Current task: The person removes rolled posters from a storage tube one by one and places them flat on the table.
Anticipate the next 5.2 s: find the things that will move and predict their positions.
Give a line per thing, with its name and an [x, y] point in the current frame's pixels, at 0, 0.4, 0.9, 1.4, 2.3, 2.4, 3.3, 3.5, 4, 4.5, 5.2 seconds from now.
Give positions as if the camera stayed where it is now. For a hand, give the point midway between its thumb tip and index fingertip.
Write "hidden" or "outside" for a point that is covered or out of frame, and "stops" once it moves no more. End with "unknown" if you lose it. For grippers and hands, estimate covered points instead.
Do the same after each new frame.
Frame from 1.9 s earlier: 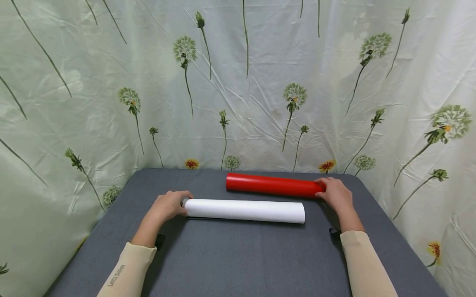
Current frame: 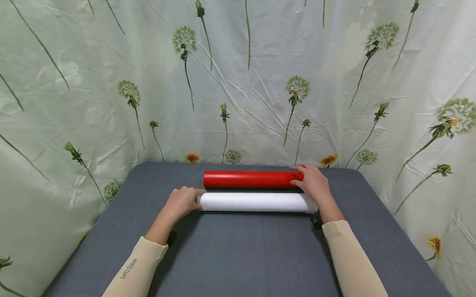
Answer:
red poster storage tube: [258, 180] [255, 160] stops
racing poster with white back: [257, 202] [256, 202] [256, 202] [257, 204] [249, 213] [249, 214] [259, 215] stops
left hand: [201, 202] [201, 202] [223, 197] [235, 204] [243, 220] [244, 222] [259, 226] [257, 223] [261, 220] stops
right hand: [290, 177] [276, 198] [275, 203] [275, 204] [271, 194] [270, 193] [257, 189] [254, 188] [263, 201] [263, 213] [263, 213]

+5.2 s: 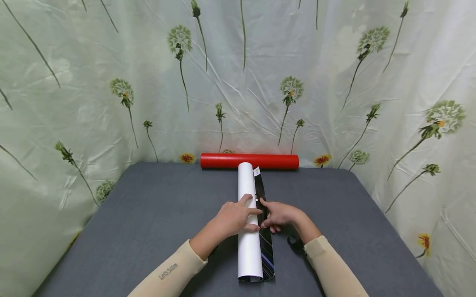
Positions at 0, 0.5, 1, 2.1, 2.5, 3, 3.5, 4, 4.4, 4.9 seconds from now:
left hand: [258, 223] [255, 226] [253, 223] [247, 224] [250, 224] [245, 220] [245, 217] [244, 217] [242, 216] [239, 216]
right hand: [258, 213] [257, 211] [258, 210] [262, 210] [261, 206] [264, 207] [267, 207] [269, 206] stops

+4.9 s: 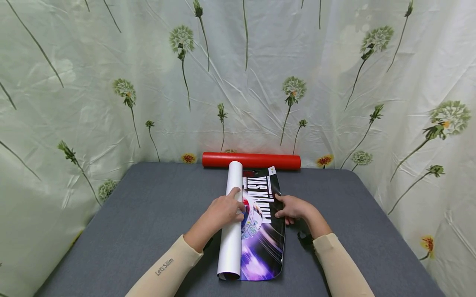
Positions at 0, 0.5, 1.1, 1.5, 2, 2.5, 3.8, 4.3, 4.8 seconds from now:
left hand: [241, 216] [239, 216] [236, 215] [234, 214] [234, 217] [231, 214] [230, 214] [227, 213] [224, 212]
right hand: [273, 206] [274, 207] [275, 207] [275, 206] [276, 206] [277, 205] [284, 206] stops

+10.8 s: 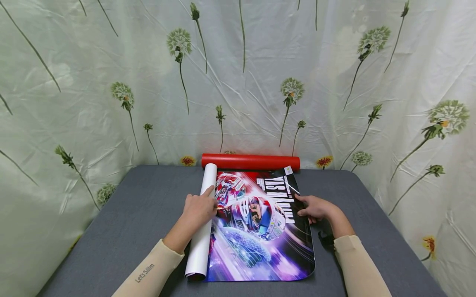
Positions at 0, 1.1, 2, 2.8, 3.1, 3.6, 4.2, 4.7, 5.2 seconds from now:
right hand: [295, 206] [299, 206] [304, 206] [308, 206] [308, 206] [311, 206] [313, 205] stops

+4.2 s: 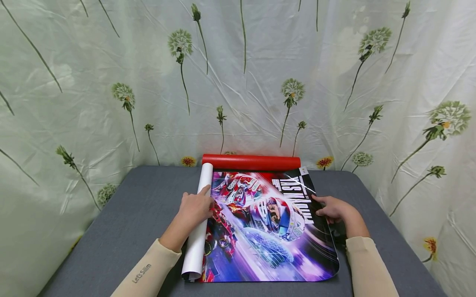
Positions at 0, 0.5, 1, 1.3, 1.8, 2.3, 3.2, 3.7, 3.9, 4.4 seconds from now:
left hand: [209, 214] [210, 215] [208, 215] [207, 215] [207, 215] [203, 211] [198, 207] [177, 201] [175, 199] [174, 195]

